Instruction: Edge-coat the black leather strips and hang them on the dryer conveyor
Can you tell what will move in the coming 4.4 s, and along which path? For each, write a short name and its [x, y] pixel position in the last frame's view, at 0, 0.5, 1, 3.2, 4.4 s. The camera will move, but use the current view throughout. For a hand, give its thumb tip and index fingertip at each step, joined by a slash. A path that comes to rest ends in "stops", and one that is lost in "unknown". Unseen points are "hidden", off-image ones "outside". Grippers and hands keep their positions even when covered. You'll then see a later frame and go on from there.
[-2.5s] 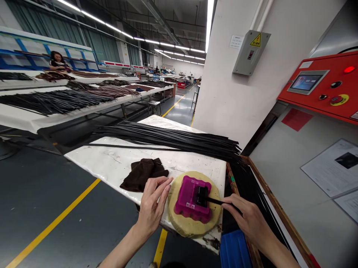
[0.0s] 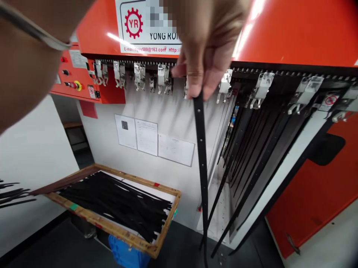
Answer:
black leather strip: hidden [197, 205] [202, 164] hidden hidden

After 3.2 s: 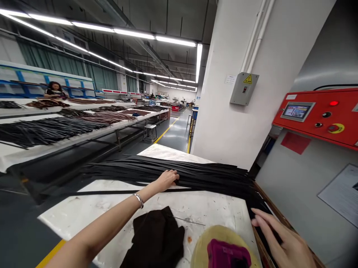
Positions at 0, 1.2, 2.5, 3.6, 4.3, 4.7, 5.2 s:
black leather strip: hidden [285, 240] outside outside outside outside outside
left hand: [174, 185]/[177, 181] [282, 251]/[274, 242] outside outside outside [243, 219]/[233, 207] [202, 228]/[200, 220]
right hand: [261, 226]/[254, 214] [294, 243]/[278, 240] outside outside outside/[291, 267] outside outside

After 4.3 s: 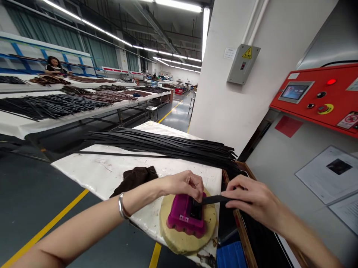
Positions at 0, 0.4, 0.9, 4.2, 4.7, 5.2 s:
black leather strip: [218, 199] [217, 202] [215, 213] hidden hidden hidden
left hand: [202, 205]/[203, 203] [193, 167]/[194, 163] [164, 173]/[168, 172] unknown
right hand: [227, 202]/[221, 197] [220, 205]/[214, 203] [209, 212]/[205, 213] unknown

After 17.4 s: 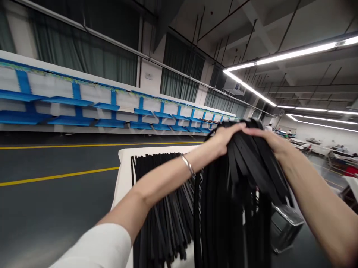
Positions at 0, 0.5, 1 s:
bundle of black leather strips: [238, 179] [220, 147] [208, 179]
left hand: [248, 124]/[247, 131] [221, 131]/[220, 133] [212, 184]/[210, 185]
right hand: [242, 117]/[245, 122] [221, 134]/[218, 133] [211, 183]/[209, 186]

